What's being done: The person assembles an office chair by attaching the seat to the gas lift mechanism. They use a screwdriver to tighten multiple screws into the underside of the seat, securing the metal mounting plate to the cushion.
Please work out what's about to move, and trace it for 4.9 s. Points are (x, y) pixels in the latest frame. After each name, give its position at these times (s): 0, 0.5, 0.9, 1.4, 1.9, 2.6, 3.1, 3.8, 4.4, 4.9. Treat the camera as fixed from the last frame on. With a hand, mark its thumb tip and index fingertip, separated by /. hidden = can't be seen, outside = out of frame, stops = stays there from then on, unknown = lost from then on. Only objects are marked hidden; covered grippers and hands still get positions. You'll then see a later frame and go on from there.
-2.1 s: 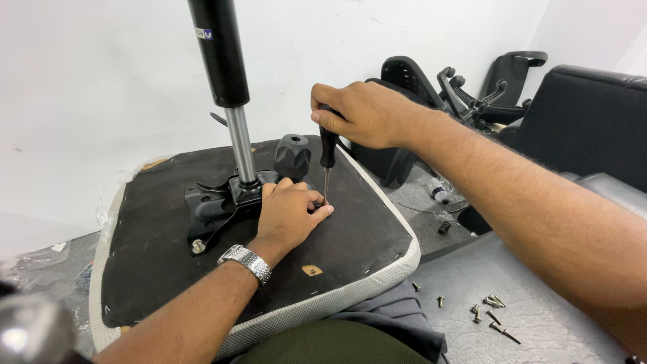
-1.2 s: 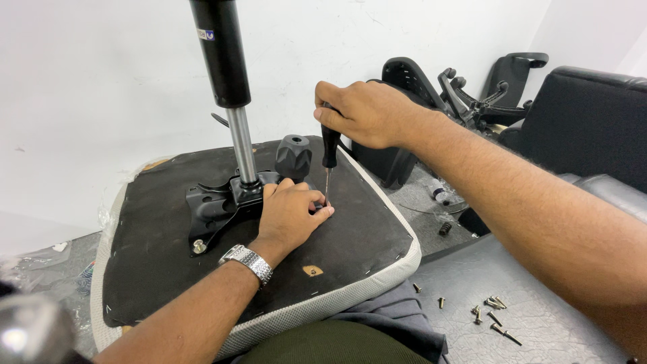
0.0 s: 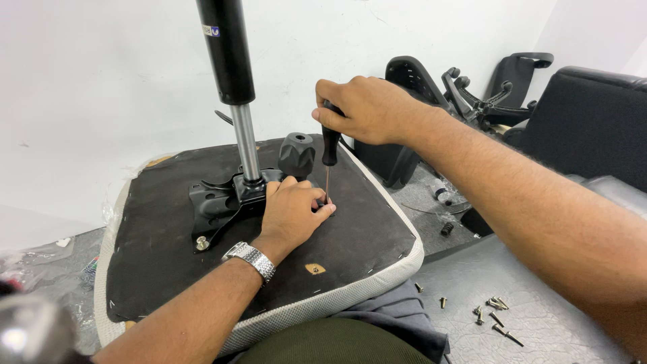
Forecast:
right hand: (323, 114)/(338, 113) (326, 113)/(334, 114) (328, 112)/(338, 110) (323, 109)/(329, 109) (320, 111)/(324, 106) (322, 109)/(324, 105) (317, 109)/(321, 106) (328, 104)/(337, 105) (326, 114)/(339, 110) (326, 105)/(344, 116)

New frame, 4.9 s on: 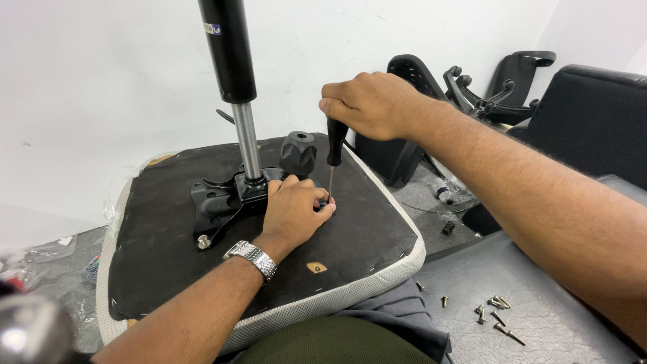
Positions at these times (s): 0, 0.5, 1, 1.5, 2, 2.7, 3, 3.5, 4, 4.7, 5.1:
right hand: (327, 104)/(345, 115) (329, 111)/(325, 105) (334, 111)/(334, 104) (324, 110)/(330, 111) (332, 113)/(343, 110) (318, 106)/(327, 107) (324, 105)/(332, 107) (320, 107)/(323, 105) (323, 109)/(329, 106) stops

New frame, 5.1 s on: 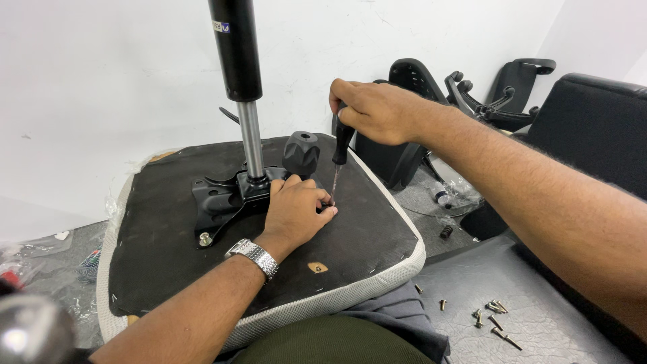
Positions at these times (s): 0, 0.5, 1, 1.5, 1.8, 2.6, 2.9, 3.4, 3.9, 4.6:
black-handled screwdriver: (342, 148) (340, 148) (337, 148) (358, 137) (358, 179) (368, 217) (349, 244) stops
short metal screw: (475, 312) (475, 312) (475, 312) (475, 312) (475, 312) (475, 312) (475, 312) (475, 312) (487, 290) (392, 172)
left hand: (335, 212)/(327, 209) (334, 213)/(327, 208) (334, 212)/(327, 206) (337, 201)/(329, 201) (308, 203)/(300, 207) (371, 230)/(355, 204) (396, 239)/(387, 211) (428, 235)/(415, 227) (443, 239)/(429, 232) (399, 190)/(396, 171)
right hand: (331, 107)/(334, 108) (325, 104)/(330, 107) (327, 108)/(334, 106) (357, 100)/(372, 101) (375, 168)/(372, 166) (362, 236)/(360, 209) (434, 232)/(419, 214) (487, 280)/(484, 270) (496, 296)/(488, 290) (382, 174)/(382, 168)

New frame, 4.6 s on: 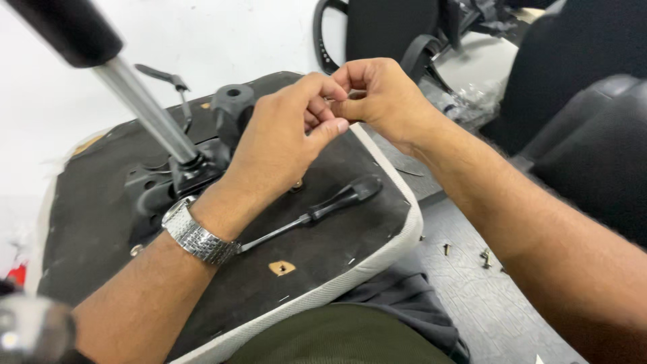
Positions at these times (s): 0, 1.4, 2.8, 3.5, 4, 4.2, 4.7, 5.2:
black-handled screwdriver: (318, 211) (318, 211) (318, 211) (263, 146) (273, 73) (268, 79) (250, 58) (268, 72)
chair seat cushion with black underside: (217, 222) (217, 222) (217, 222) (217, 222) (207, 205) (206, 207) (232, 197) (215, 201)
gas lift mechanism with mounting plate: (192, 164) (192, 164) (192, 164) (192, 164) (162, 156) (160, 155) (182, 145) (163, 137)
short metal screw: (342, 101) (178, 130) (163, 154) hidden hidden hidden hidden hidden
left hand: (346, 127)/(339, 101) (168, 120)/(175, 110) (155, 145)/(171, 137) (79, 211)/(101, 236) (148, 276)/(106, 272) (140, 279)/(103, 284) (213, 340)/(178, 286) (118, 322)/(56, 287)
right hand: (328, 107)/(328, 98) (179, 105)/(182, 118) (164, 149)/(182, 149) (254, 158)/(272, 152) (267, 91)/(285, 86) (267, 103)/(282, 90) (268, 74)/(254, 60) (258, 85)/(289, 73)

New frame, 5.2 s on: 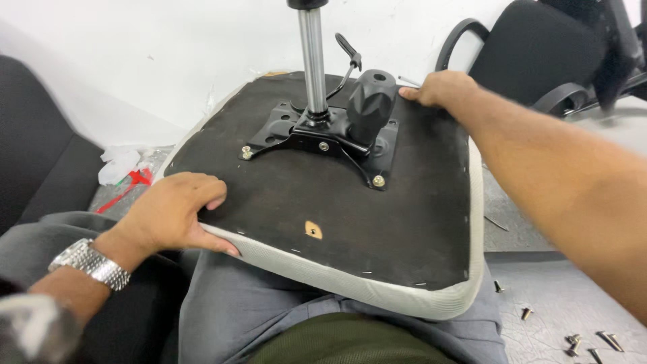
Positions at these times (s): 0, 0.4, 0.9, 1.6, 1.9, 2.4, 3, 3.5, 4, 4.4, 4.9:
black-handled screwdriver: (416, 84) (423, 113) (427, 118) (454, 176) (430, 119) (437, 121) (454, 145) (400, 163) (401, 164) (401, 165) (409, 168)
chair seat cushion with black underside: (329, 184) (314, 183) (310, 180) (310, 193) (319, 186) (319, 188) (325, 194) stops
gas lift mechanism with mounting plate: (318, 114) (309, 109) (307, 108) (308, 115) (312, 110) (317, 107) (331, 113) (320, 115) stops
left hand: (234, 253)/(206, 204) (191, 147)/(182, 152) (214, 126)/(203, 133) (216, 96)/(201, 92) (219, 114)/(196, 130) (224, 119)/(201, 139) (254, 97)/(245, 103) (301, 183)/(282, 179) (294, 178)/(287, 176) (292, 179)/(287, 178) (258, 112)/(271, 118)
right hand: (401, 93)/(433, 90) (412, 117)/(441, 123) (420, 122)/(447, 131) (438, 178)/(478, 191) (409, 130)/(450, 136) (411, 127)/(453, 138) (434, 155)/(473, 152) (383, 185)/(388, 178) (383, 187)/(389, 182) (383, 191)/(388, 186) (386, 185)/(393, 180)

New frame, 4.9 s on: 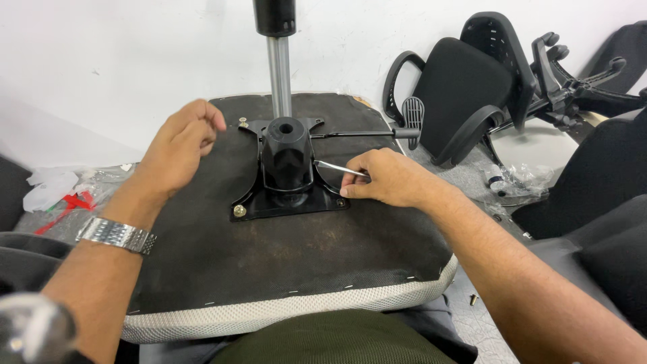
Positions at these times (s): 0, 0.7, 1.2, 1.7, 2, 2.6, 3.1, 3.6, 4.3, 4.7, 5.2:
black-handled screwdriver: (363, 176) (383, 153) (384, 171) (380, 178) (381, 178) (380, 159) (387, 130) (374, 110) (361, 119) (358, 122) (347, 129)
left hand: (214, 126)/(227, 132) (346, 169)/(353, 173) (335, 189)/(337, 185) (343, 201)/(347, 196) (340, 202)/(343, 198) (342, 203)/(344, 198) (340, 200)/(338, 196) (339, 201)/(329, 180) (340, 203)/(333, 197) stops
right hand: (344, 193)/(350, 189) (371, 155)/(363, 154) (374, 172)/(363, 175) (371, 184)/(360, 181) (370, 176)/(357, 179) (369, 163)/(361, 148) (406, 148)/(390, 130) (382, 88)/(404, 37) (351, 88)/(370, 43) (347, 90)/(363, 47) (336, 93)/(343, 70)

